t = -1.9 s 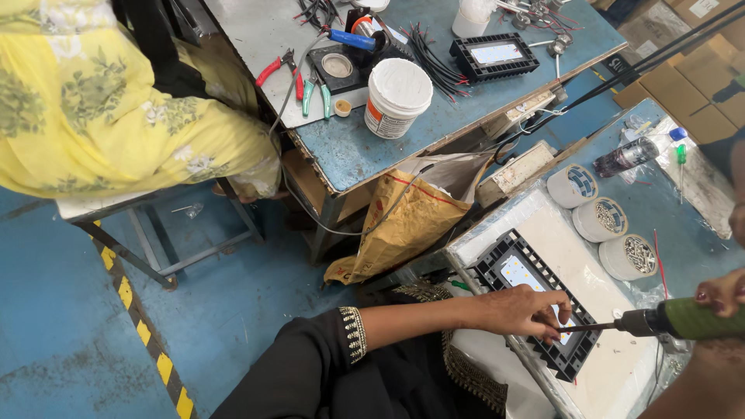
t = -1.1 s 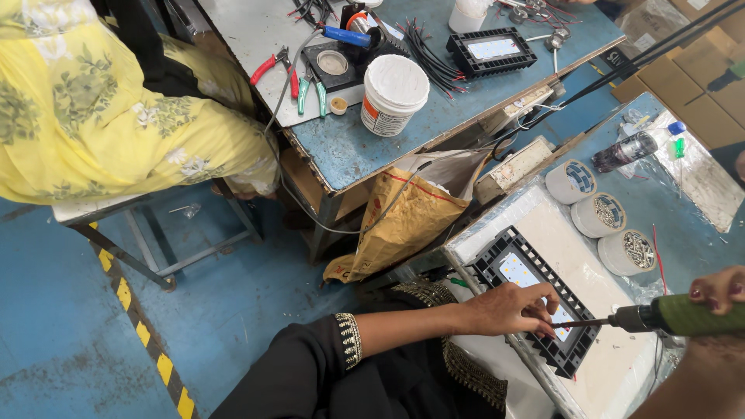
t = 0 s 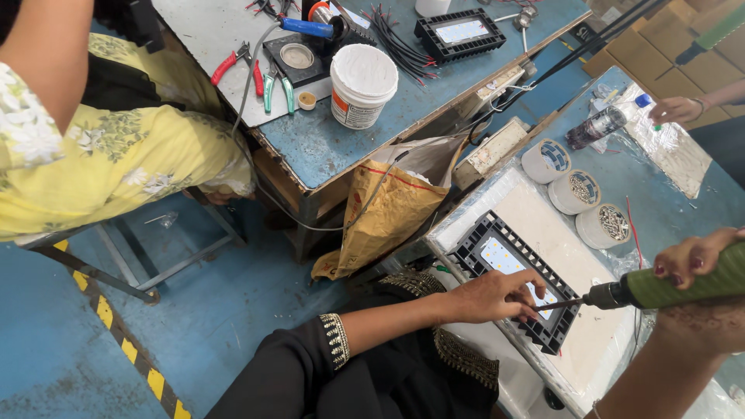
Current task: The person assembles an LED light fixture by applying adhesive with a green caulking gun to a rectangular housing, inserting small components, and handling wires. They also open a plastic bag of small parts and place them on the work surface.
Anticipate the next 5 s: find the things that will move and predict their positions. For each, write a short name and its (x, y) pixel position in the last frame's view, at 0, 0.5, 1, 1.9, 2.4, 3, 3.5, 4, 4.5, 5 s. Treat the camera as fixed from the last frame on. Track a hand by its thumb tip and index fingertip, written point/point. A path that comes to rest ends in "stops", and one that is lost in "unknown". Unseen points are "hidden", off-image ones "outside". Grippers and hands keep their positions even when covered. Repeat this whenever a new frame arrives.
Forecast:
green electric screwdriver: (663, 286) (664, 280) (697, 229) (671, 213) (666, 215) (663, 212) (696, 242) (680, 188) (664, 136) hidden
left hand: (523, 310)/(536, 295) (509, 301)/(523, 302) (536, 265)/(547, 252) (519, 261)/(548, 259) (519, 257)/(539, 255) (513, 246)/(518, 221) (513, 239)/(521, 217) (539, 293)/(555, 277) (620, 337)/(626, 332) (596, 300)/(597, 294)
right hand: outside/(724, 263) outside/(716, 250) outside/(702, 206) outside/(680, 201) outside/(675, 204) outside/(673, 204) outside unknown

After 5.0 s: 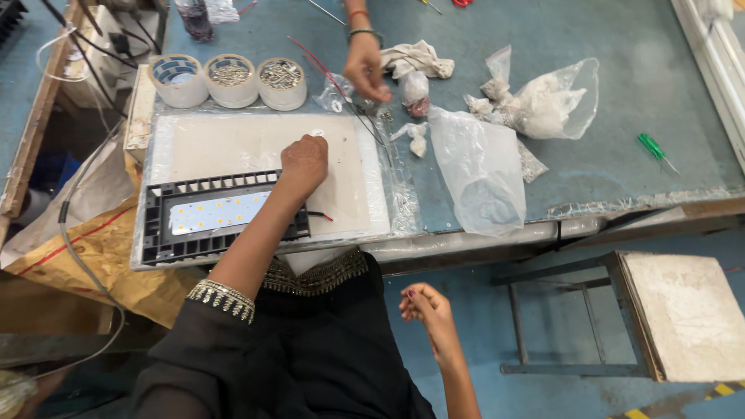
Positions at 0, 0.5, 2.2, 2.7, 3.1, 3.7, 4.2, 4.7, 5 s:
small silver screw: hidden hidden hidden hidden (328, 321) (295, 319) (248, 321) (247, 320) (231, 321)
left hand: (317, 156)/(315, 151) (321, 164)/(322, 164) (298, 314)/(292, 305) (320, 319)/(318, 316) (331, 330)/(321, 324) (285, 329)/(278, 329) (243, 321)/(236, 314) (235, 314)/(235, 304) (219, 313)/(222, 305)
right hand: (412, 291)/(403, 297) (415, 294)/(406, 298) (482, 191)/(483, 192) (486, 183)/(487, 186) (338, 315)/(331, 309) (312, 309)/(307, 302) (255, 321)/(245, 314) (249, 327)/(238, 308) (236, 327)/(222, 308)

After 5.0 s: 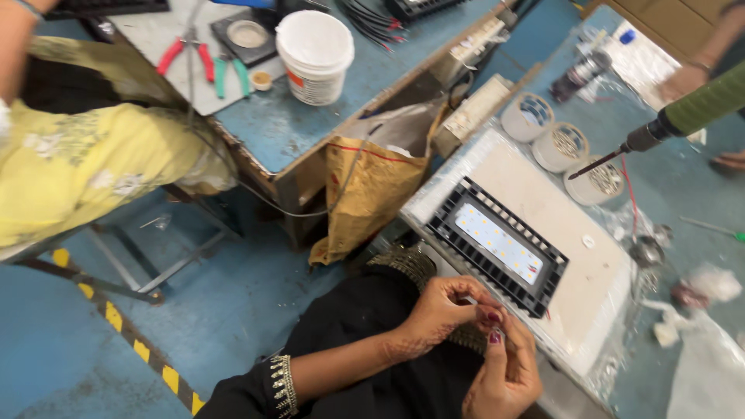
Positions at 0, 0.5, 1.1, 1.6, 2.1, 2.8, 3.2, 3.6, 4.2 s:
small silver screw: (495, 327) (492, 311) (496, 310) (493, 313) (487, 314) (486, 310) (479, 316) (479, 313) (476, 319)
left hand: (491, 312)/(493, 307) (484, 303)/(489, 301) (488, 310)/(493, 303) (485, 311)/(486, 304) (482, 312)/(475, 303) (479, 309)/(479, 302) (472, 322)/(466, 311) (472, 322)/(463, 312) (466, 325)/(471, 319)
right hand: (496, 335)/(501, 313) (499, 321)/(499, 304) (502, 322)/(503, 311) (500, 326)/(496, 308) (491, 322)/(493, 313) stops

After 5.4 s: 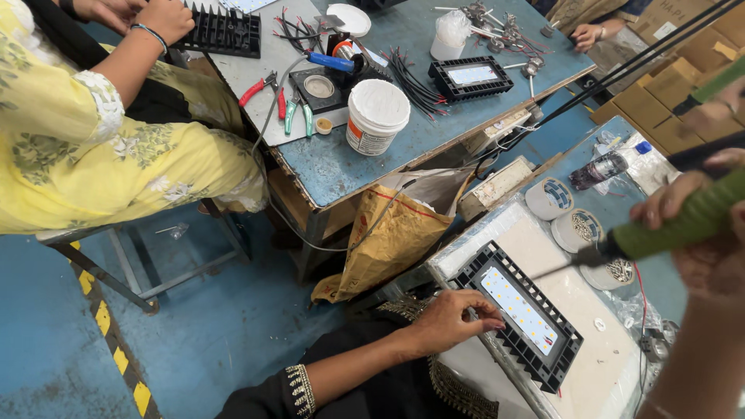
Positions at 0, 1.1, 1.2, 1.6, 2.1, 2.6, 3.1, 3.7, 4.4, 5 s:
green electric screwdriver: (673, 227) (714, 258) (712, 257) (715, 259) (714, 254) (699, 256) (689, 230) (682, 231) (670, 227) (663, 224)
small silver screw: hidden (504, 312) (505, 311) (504, 308) (507, 299) (508, 297) (518, 275) (515, 277) (513, 279) (510, 281)
left hand: (501, 328)/(498, 319) (503, 316)/(499, 305) (503, 315)/(500, 304) (501, 311)/(504, 303) (508, 306)/(503, 295) (509, 304)/(503, 293) (521, 281)/(515, 270) (518, 285)/(513, 275) (512, 284)/(510, 275) (497, 270)/(514, 276)
right hand: (736, 210)/(700, 200) outside/(658, 254) outside/(660, 251) outside/(666, 250) outside/(674, 246) outside/(659, 244) (739, 243)/(653, 214) (731, 247)/(647, 217) (708, 241)/(636, 216) (695, 238)/(627, 215)

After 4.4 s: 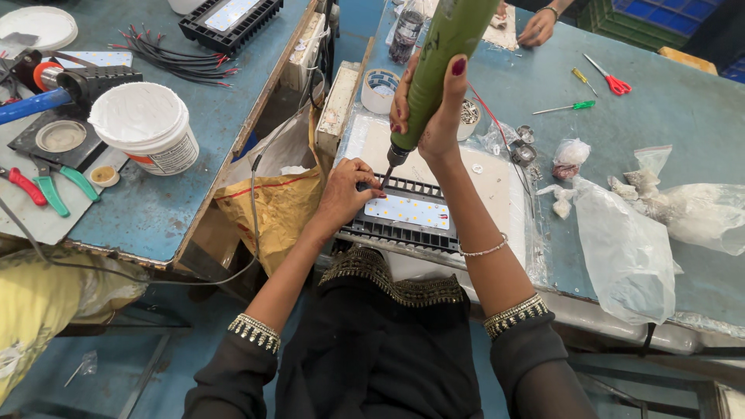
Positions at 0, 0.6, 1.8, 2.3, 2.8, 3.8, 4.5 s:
green electric screwdriver: (433, 72) (426, 73) (417, 73) (453, 73) (511, 35) stops
left hand: (382, 196)/(377, 190) (364, 193)/(380, 187) (362, 196)/(351, 165) (362, 194)/(344, 163) (449, 197)/(450, 193) (489, 188)/(485, 183) (514, 189)/(513, 187)
right hand: (464, 66)/(411, 76) (453, 70)/(404, 80) (443, 72)/(394, 85) (498, 6)/(441, 52) (579, 45)/(557, 51) (506, 201)/(510, 198) (527, 196)/(524, 191)

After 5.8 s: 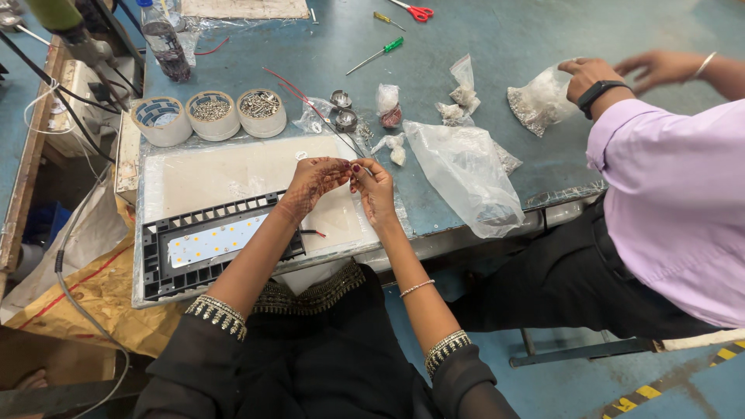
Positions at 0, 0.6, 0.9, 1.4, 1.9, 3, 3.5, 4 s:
green electric screwdriver: (58, 17) (58, 17) (58, 17) (58, 17) (58, 17) (33, 160) (55, 156) (117, 113)
small silver screw: (352, 165) (351, 168) (352, 168) (334, 185) (217, 247) (152, 311) (138, 332) (136, 345)
left hand: (338, 163)/(345, 165) (349, 171)/(348, 167) (349, 171)/(349, 166) (327, 191)/(327, 183) (205, 255)/(204, 248) (140, 319)/(158, 307) (120, 342)/(155, 323) (121, 355)/(150, 336)
right hand: (357, 168)/(354, 164) (356, 168)/(354, 165) (357, 169)/(356, 163) (340, 186)/(340, 182) (228, 241)/(204, 220) outside outside (78, 37)/(76, 102)

